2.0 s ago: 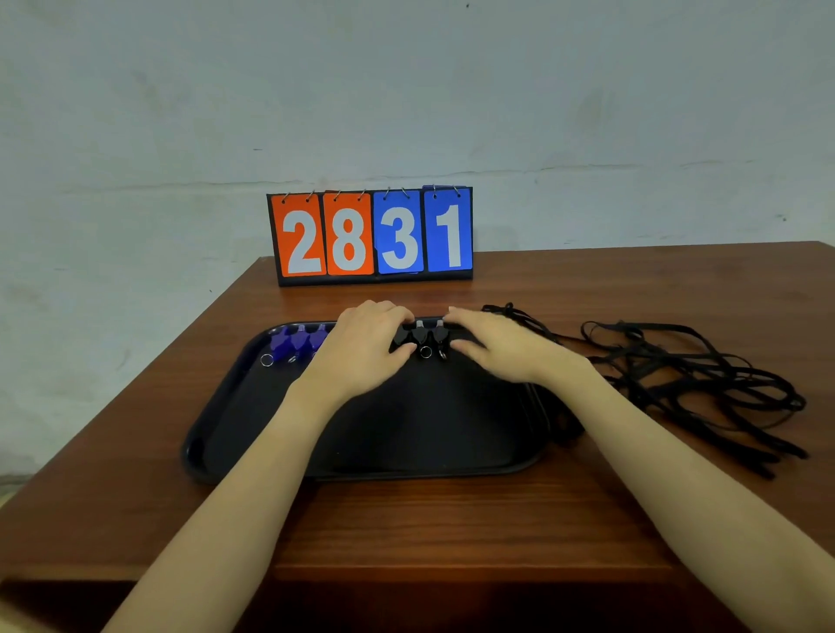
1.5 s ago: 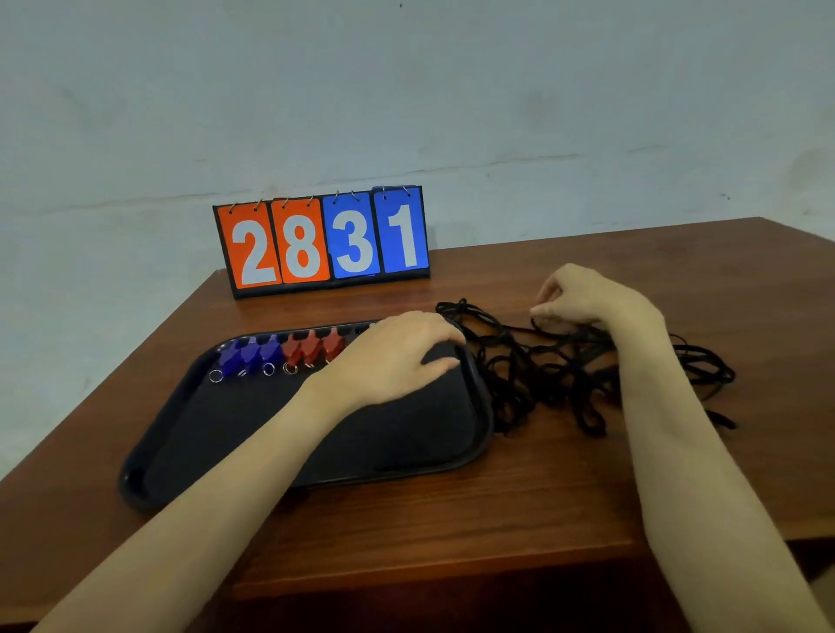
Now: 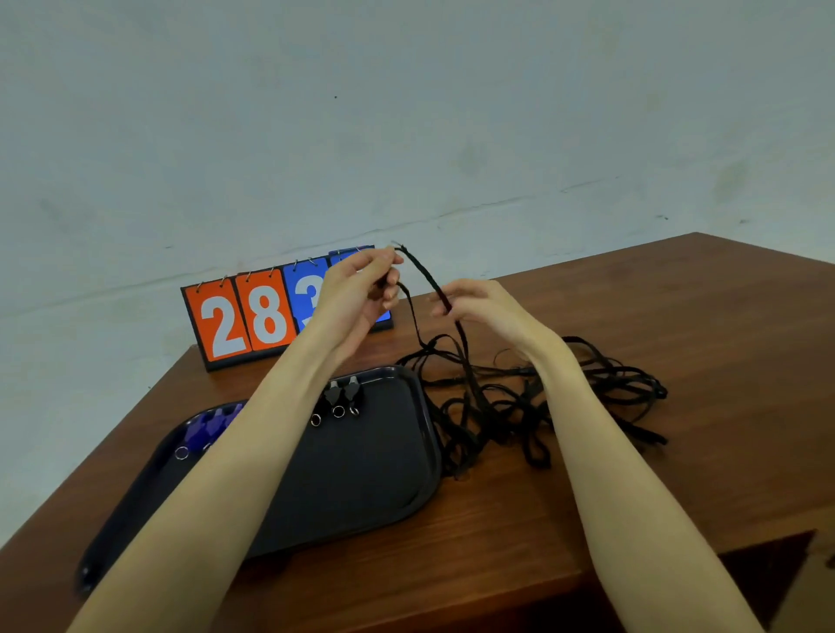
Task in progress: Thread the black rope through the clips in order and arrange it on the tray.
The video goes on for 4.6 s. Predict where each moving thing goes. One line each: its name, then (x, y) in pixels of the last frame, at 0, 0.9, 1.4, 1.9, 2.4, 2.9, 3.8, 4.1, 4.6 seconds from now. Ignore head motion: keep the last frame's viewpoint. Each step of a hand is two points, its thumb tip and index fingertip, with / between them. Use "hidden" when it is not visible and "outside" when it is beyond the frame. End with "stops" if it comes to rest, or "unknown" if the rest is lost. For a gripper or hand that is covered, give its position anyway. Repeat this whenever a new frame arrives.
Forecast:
black lanyard rope: (431, 281) (487, 275) (520, 253) (491, 305) (459, 302) (468, 314) (400, 326) (304, 379) (265, 435)
left hand: (392, 257)/(402, 265) (478, 378)/(470, 334) (503, 311)/(513, 317) (442, 312)/(459, 298) (424, 283)/(432, 271) (421, 273)/(431, 263) (309, 343)/(312, 347) (198, 392)/(204, 381) (144, 455)/(155, 452)
right hand: (442, 312)/(428, 307) (530, 242)/(509, 252) (562, 236)/(541, 238) (538, 275)/(549, 276) (461, 333)/(468, 348) (463, 363)/(485, 370) (425, 306)/(430, 330) (399, 350)/(401, 361) (395, 392)/(400, 394)

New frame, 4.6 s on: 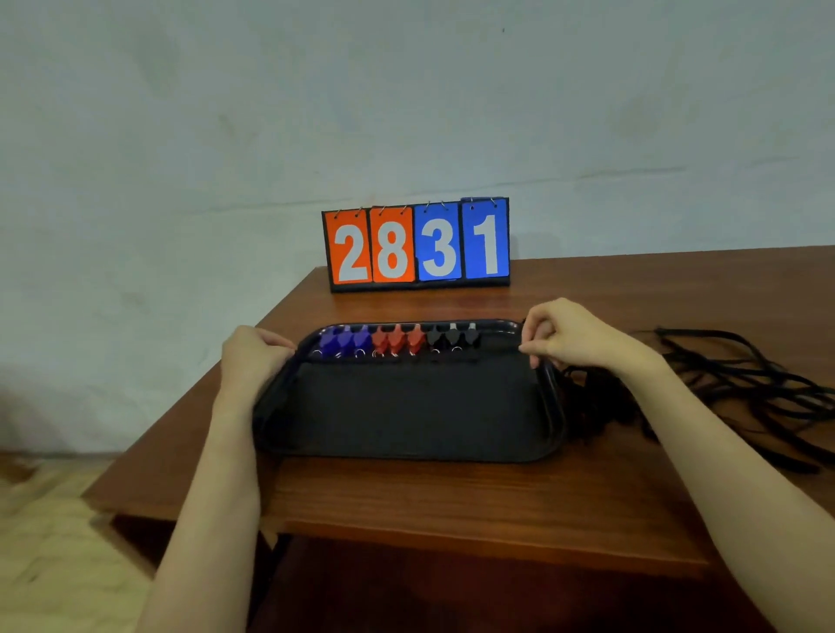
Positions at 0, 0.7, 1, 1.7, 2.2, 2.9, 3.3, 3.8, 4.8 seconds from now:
black lanyard rope: hidden hidden hidden hidden hidden (638, 316) (594, 285) (605, 285) (596, 295)
left hand: (291, 350)/(300, 349) (301, 354)/(299, 351) (292, 318)/(295, 315) (527, 300)/(527, 290) (541, 326)/(543, 316) (591, 365)/(601, 358) (569, 316)/(550, 278) (588, 341)/(588, 338) (556, 286)/(562, 290)
right hand: (521, 346)/(525, 349) (529, 357)/(531, 362) (539, 320)/(545, 324) (589, 360)/(596, 360) (627, 355)/(636, 351) (657, 308)/(655, 320) (609, 262)/(598, 268) (623, 261)/(615, 259) (607, 267)/(567, 313)

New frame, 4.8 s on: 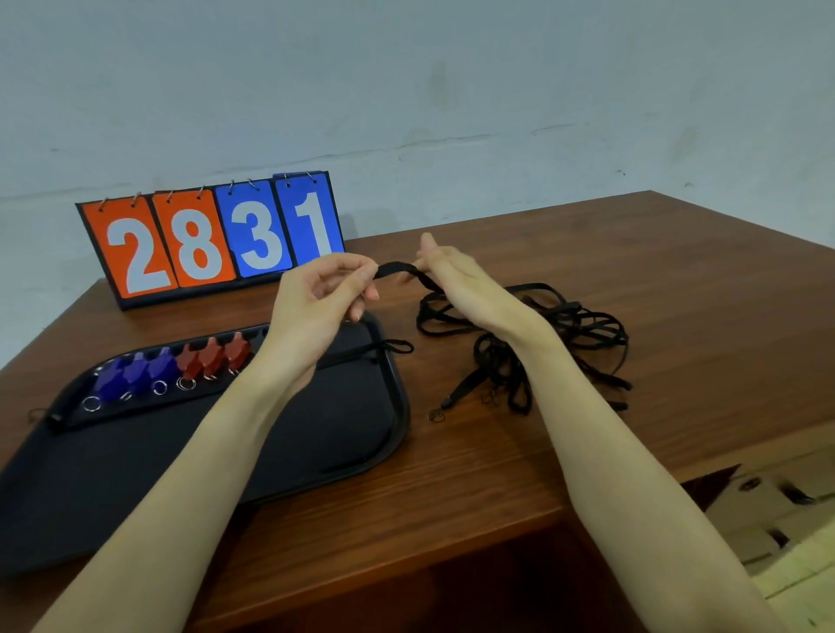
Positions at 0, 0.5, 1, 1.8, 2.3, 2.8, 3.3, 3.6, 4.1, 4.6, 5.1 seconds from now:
black lanyard rope: (411, 270) (389, 244) (280, 300) (225, 393) stops
black lanyard rope: (498, 365) (498, 365) (498, 365) (498, 365) (498, 365) (498, 365) (500, 366) (494, 347) (438, 259) (365, 256) (239, 331)
left hand: (371, 266)/(381, 269) (238, 239)/(247, 237) (89, 287)/(98, 282) (50, 427)/(54, 425) (55, 419)/(50, 416) (197, 338)/(191, 317) (394, 310)/(393, 308) (430, 323)/(427, 319) (317, 264)/(332, 265) (156, 280)/(178, 274) (2, 365)/outside
right hand: (421, 238)/(395, 293) (478, 207)/(501, 259) (403, 282)/(397, 295) (371, 342)/(366, 342) (370, 350)/(370, 347) (438, 347)/(443, 342) (462, 380)/(463, 372) (442, 342)/(446, 339) (459, 228)/(488, 280) (482, 215)/(512, 257) (385, 306)/(388, 324)

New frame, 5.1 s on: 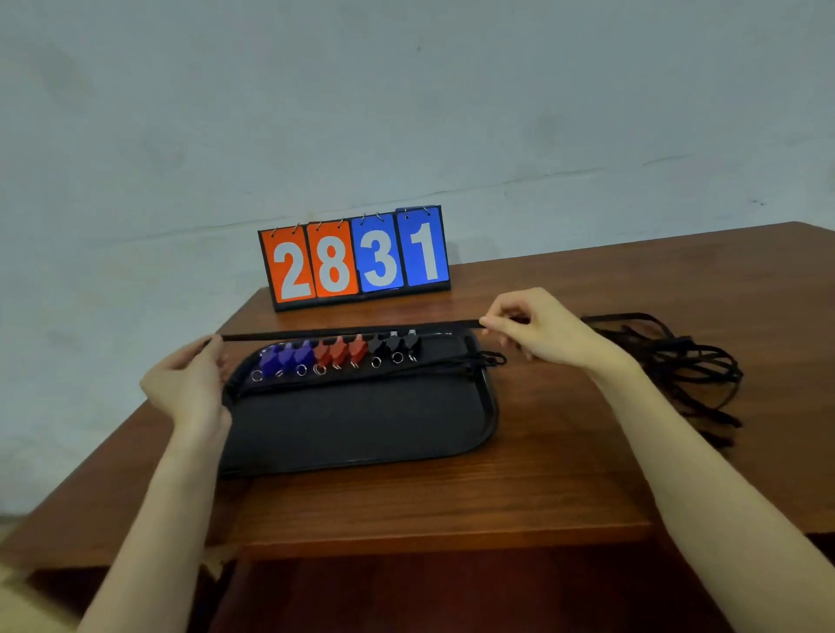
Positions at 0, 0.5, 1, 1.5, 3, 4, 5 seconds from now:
black lanyard rope: (365, 329) (346, 379) (348, 390) (350, 390) (352, 381) stops
black lanyard rope: hidden hidden hidden hidden (561, 266) (603, 280) (546, 282)
left hand: (218, 337)/(211, 333) (220, 386)/(223, 384) (227, 393)/(231, 394) (233, 385)/(222, 381) (525, 318)/(516, 295) (502, 288)/(507, 287) (426, 262)/(436, 264)
right hand: (482, 319)/(483, 335) (465, 348)/(464, 349) (460, 363)/(460, 361) (461, 344)/(465, 322) (600, 238)/(597, 236) (652, 271)/(643, 266) (585, 302)/(583, 311)

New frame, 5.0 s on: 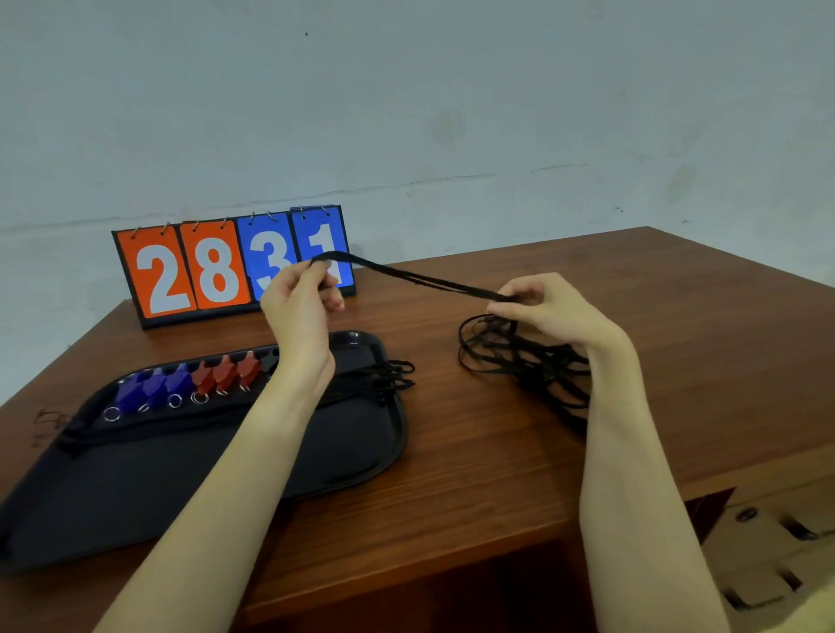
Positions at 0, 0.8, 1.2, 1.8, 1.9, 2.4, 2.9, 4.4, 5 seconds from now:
black lanyard rope: (450, 286) (476, 309) (476, 310) (450, 337) (447, 347) (455, 306) (354, 269) (204, 445) (222, 434)
left hand: (323, 268)/(333, 269) (396, 299)/(403, 299) (429, 324)/(444, 295) (426, 302)/(434, 302) (417, 298)/(426, 299) (366, 275)/(377, 284) (213, 260)/(219, 257) (80, 436)/(40, 416) (292, 348)/(278, 313)
right hand: (488, 305)/(487, 314) (524, 255)/(510, 244) (502, 257)/(491, 237) (471, 273)/(455, 278) (488, 266)/(475, 276) (447, 268)/(442, 313) (469, 263)/(481, 293) (361, 394)/(359, 387) (459, 325)/(460, 322)

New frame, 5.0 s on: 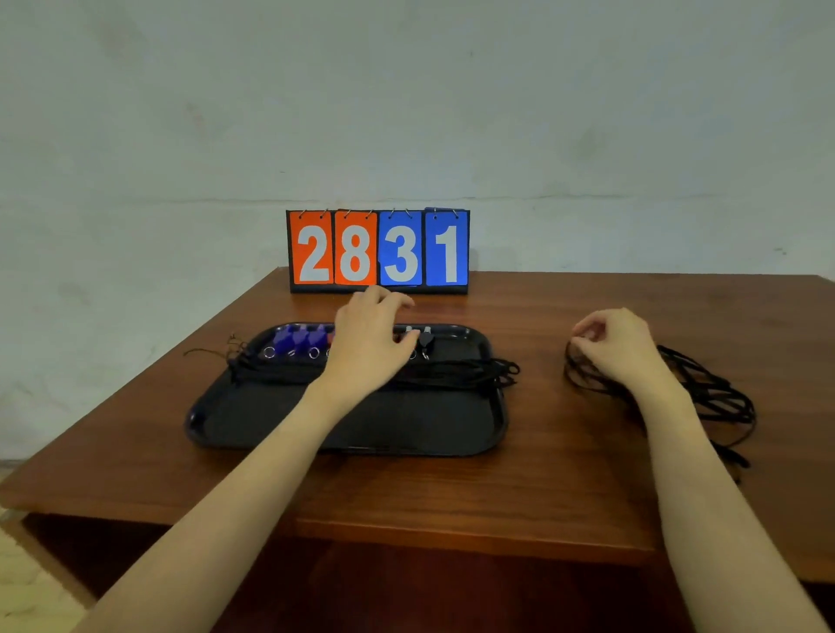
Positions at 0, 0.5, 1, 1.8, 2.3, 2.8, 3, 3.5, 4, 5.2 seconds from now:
black lanyard rope: hidden hidden (597, 369) (601, 370) (553, 310) (563, 324) (586, 324) (522, 304) (402, 333) (375, 389)
left hand: (418, 327)/(412, 296) (543, 340)/(537, 325) (536, 342)/(534, 333) (579, 355)/(577, 340) (523, 311)/(533, 320) (553, 325)/(553, 322) (566, 321)/(578, 314) (456, 288)/(466, 294) (271, 337)/(266, 338) (238, 367)/(241, 367)
right hand: (571, 339)/(572, 337) (615, 340)/(599, 326) (597, 352)/(594, 350) (593, 346)/(593, 349) (657, 284)/(643, 290) (680, 309)/(667, 304) (704, 317)/(696, 311) (659, 315)/(651, 312) (535, 324)/(531, 329) (489, 375)/(491, 380)

